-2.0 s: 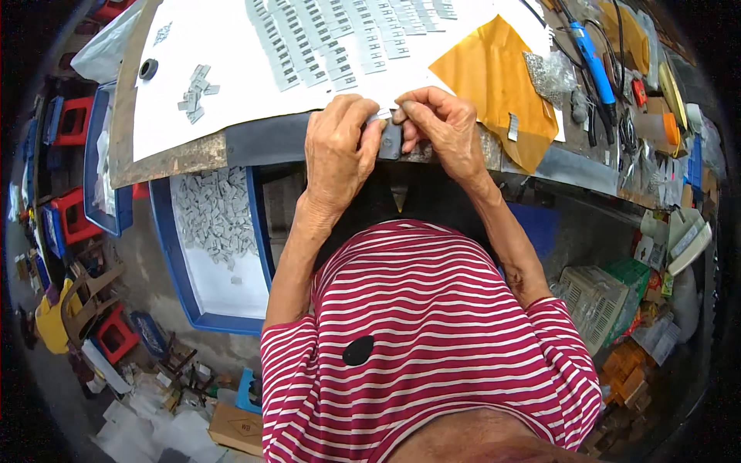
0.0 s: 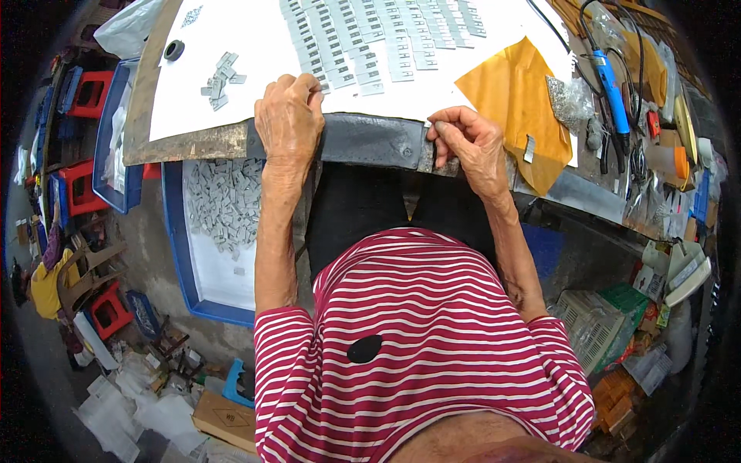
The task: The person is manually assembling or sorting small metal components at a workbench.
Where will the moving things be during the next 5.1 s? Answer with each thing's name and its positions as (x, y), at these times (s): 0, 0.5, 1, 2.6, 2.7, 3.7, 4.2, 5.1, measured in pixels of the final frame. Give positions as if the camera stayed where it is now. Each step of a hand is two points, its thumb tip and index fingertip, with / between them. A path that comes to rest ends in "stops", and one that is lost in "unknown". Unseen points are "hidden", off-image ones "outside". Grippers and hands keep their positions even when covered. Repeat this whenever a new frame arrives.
small grey rectangular plate: hidden hidden hidden (318, 119) (319, 121) (367, 129) (410, 138) (424, 134)
left hand: (319, 95)/(313, 90) (304, 96)/(301, 89) (233, 83)/(240, 69) (312, 113)/(307, 105) (313, 114)/(308, 106) (356, 123)/(353, 116) (405, 131)/(406, 113) (424, 141)/(423, 125)
right hand: (440, 123)/(431, 121) (442, 124)/(434, 121) (449, 130)/(439, 125) (531, 139)/(533, 134) (531, 139)/(533, 134) (533, 138)/(539, 137) (542, 139)/(537, 141) (457, 134)/(452, 130)

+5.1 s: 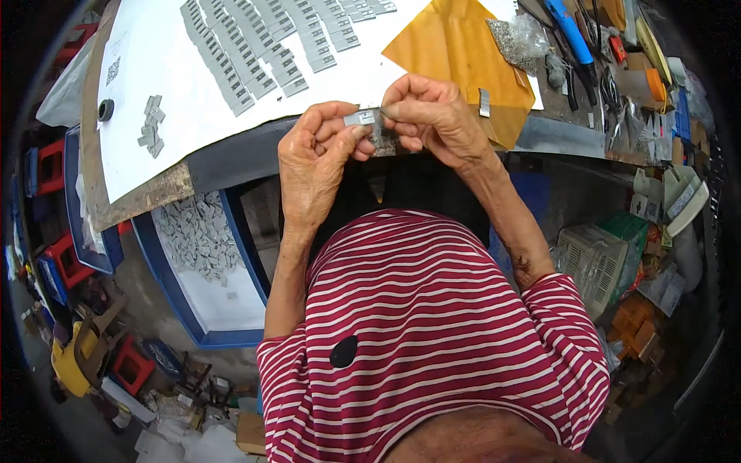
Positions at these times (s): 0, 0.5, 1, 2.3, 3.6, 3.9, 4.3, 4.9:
small grey rectangular plate: (360, 118) (370, 125) (377, 134) (373, 132) (366, 121) (368, 122) (369, 123) (366, 116)
left hand: (361, 126)/(357, 109) (369, 130)/(369, 113) (375, 139)/(379, 123) (374, 135)/(376, 121) (366, 126)/(364, 111) (366, 129)/(365, 111) (369, 128)/(367, 112) (362, 126)/(357, 112)
right hand: (394, 109)/(389, 106) (389, 121)/(386, 115) (395, 134)/(392, 126) (389, 128)/(385, 118) (384, 114)/(380, 114) (385, 116)/(380, 115) (383, 115)/(379, 115) (384, 110)/(377, 108)

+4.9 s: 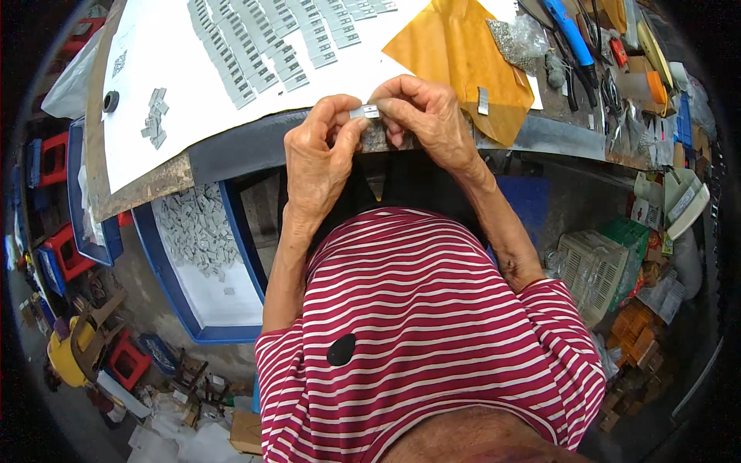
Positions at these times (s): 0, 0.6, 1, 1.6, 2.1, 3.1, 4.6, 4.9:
small grey rectangular plate: (365, 112) (352, 109) (348, 94) (334, 74) (329, 72) stops
left hand: (360, 122)/(356, 108) (347, 118)/(344, 101) (342, 102)/(339, 88) (330, 84)/(326, 73) (327, 79)/(325, 72) (310, 99)/(311, 90) (167, 107)/(161, 99) (164, 108)/(153, 101)
right hand: (382, 106)/(376, 104) (371, 115)/(371, 101) (365, 102)/(363, 89) (402, 101)/(402, 88) (436, 120)/(437, 107) (494, 93)/(494, 87) (501, 92)/(503, 91) (495, 92)/(497, 92)

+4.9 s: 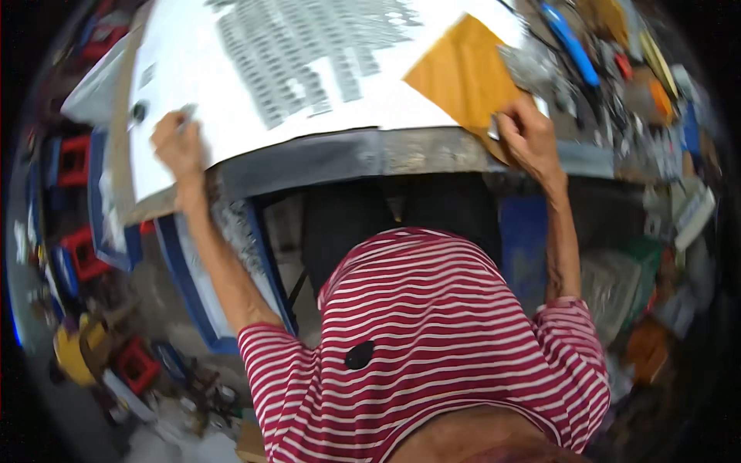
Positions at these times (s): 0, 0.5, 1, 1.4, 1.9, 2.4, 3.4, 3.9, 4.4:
small grey rectangular plate: hidden (192, 128) (317, 119) (407, 134) (400, 136) (398, 141) (406, 157) (411, 166) (417, 165)
left hand: (193, 123)/(182, 115) (191, 124)/(183, 123) (307, 118)/(299, 98) (404, 140)/(399, 123) (396, 143)/(394, 124) (385, 141)/(391, 128) (395, 158)/(402, 149) (401, 162)/(409, 154) (411, 162)/(416, 153)
right hand: (506, 116)/(508, 117) (500, 118)/(503, 115) (508, 124)/(505, 127) (436, 135)/(433, 137) (421, 137)/(417, 142) (418, 146)/(415, 150) (421, 154)/(421, 152) (422, 161)/(424, 158) (427, 166)/(426, 161)

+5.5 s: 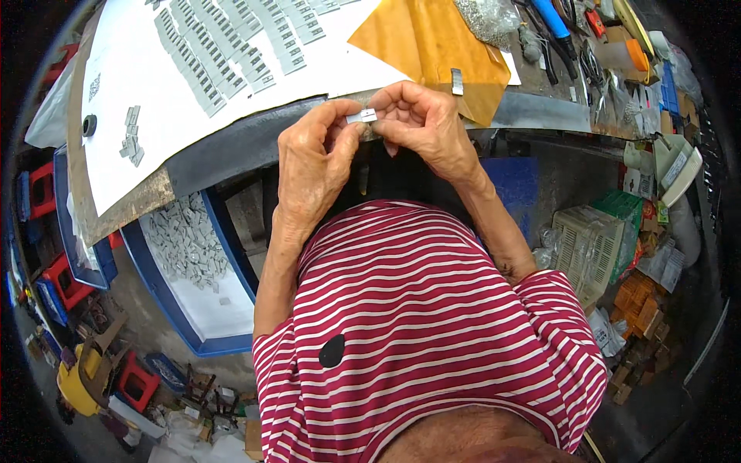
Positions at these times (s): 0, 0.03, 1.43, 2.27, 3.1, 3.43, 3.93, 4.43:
small grey rectangular plate: (361, 116) (361, 116) (329, 51) (318, 47) stops
left hand: (354, 127)/(353, 112) (354, 127)/(352, 112) (325, 59)/(322, 49) (317, 55)/(314, 47) (314, 68)/(316, 54) (334, 82)/(338, 69) stops
right hand: (378, 122)/(372, 109) (376, 123)/(372, 108) (433, 104)/(431, 92) (484, 93)/(482, 85) (469, 77)/(467, 71) (463, 75)/(462, 69) (461, 71)/(463, 67) (465, 64)/(467, 65)

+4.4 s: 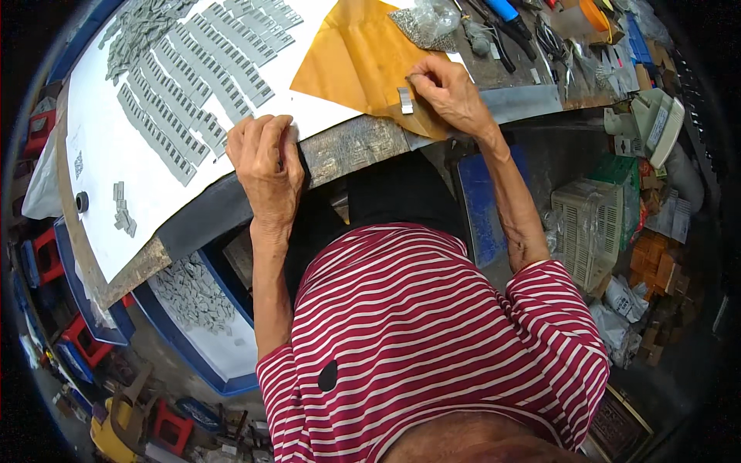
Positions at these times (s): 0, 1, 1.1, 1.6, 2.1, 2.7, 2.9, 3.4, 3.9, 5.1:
small grey rectangular plate: hidden hidden hidden hidden hidden (140, 186) (125, 186) (250, 149) (301, 142) (309, 146)
left hand: (290, 131)/(287, 121) (314, 147)/(307, 148) (310, 149)/(301, 150) (183, 162)/(180, 157) (135, 180)/(127, 180) (140, 184)/(137, 184) (131, 185)/(126, 177) (240, 150)/(234, 140) (291, 144)/(290, 130) (311, 151)/(301, 130)
right hand: (412, 77)/(415, 76) (334, 140)/(337, 141) (328, 140)/(332, 142) (318, 149)/(321, 151) (332, 152)/(334, 151) (328, 161)/(329, 163) (330, 163)/(332, 165) (318, 153)/(319, 154) (326, 143)/(326, 144) (336, 147)/(334, 148)

